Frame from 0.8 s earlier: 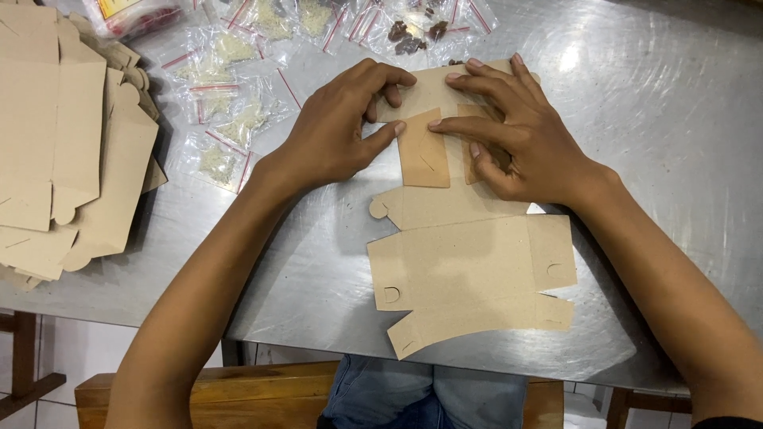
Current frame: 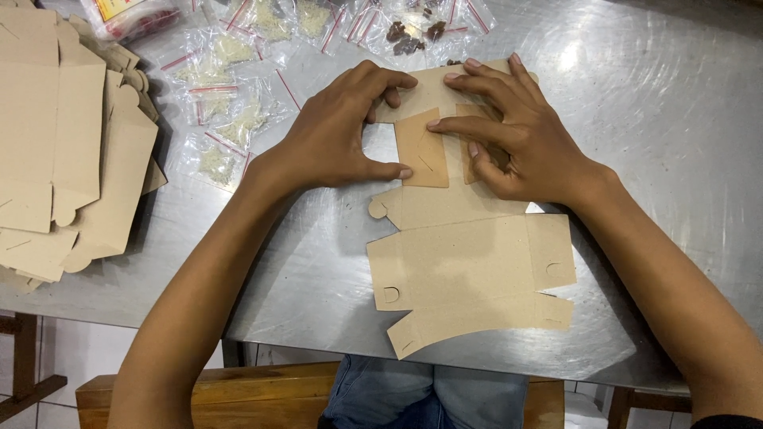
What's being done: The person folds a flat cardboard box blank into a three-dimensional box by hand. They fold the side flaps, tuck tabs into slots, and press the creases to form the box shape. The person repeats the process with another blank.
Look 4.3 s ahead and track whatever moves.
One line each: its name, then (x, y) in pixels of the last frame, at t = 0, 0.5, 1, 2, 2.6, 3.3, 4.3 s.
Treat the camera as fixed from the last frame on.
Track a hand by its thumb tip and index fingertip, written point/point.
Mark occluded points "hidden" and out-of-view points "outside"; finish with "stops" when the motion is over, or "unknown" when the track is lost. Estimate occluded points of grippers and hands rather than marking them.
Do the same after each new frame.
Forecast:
flat brown cardboard box blank: (465, 214) (464, 214) (464, 213) (464, 213) (474, 208) (518, 197) (439, 210)
left hand: (410, 177)/(414, 88) (401, 150)/(410, 88) (393, 123)/(405, 82) (407, 179)/(414, 91) (420, 185)/(423, 94) (354, 149)/(344, 104) (449, 227)/(476, 189)
right hand: (477, 145)/(434, 126) (478, 146)/(435, 127) (480, 145)/(435, 126) (476, 142)/(438, 123) (559, 137)/(541, 95) (675, 206)/outside (562, 237)/(549, 248)

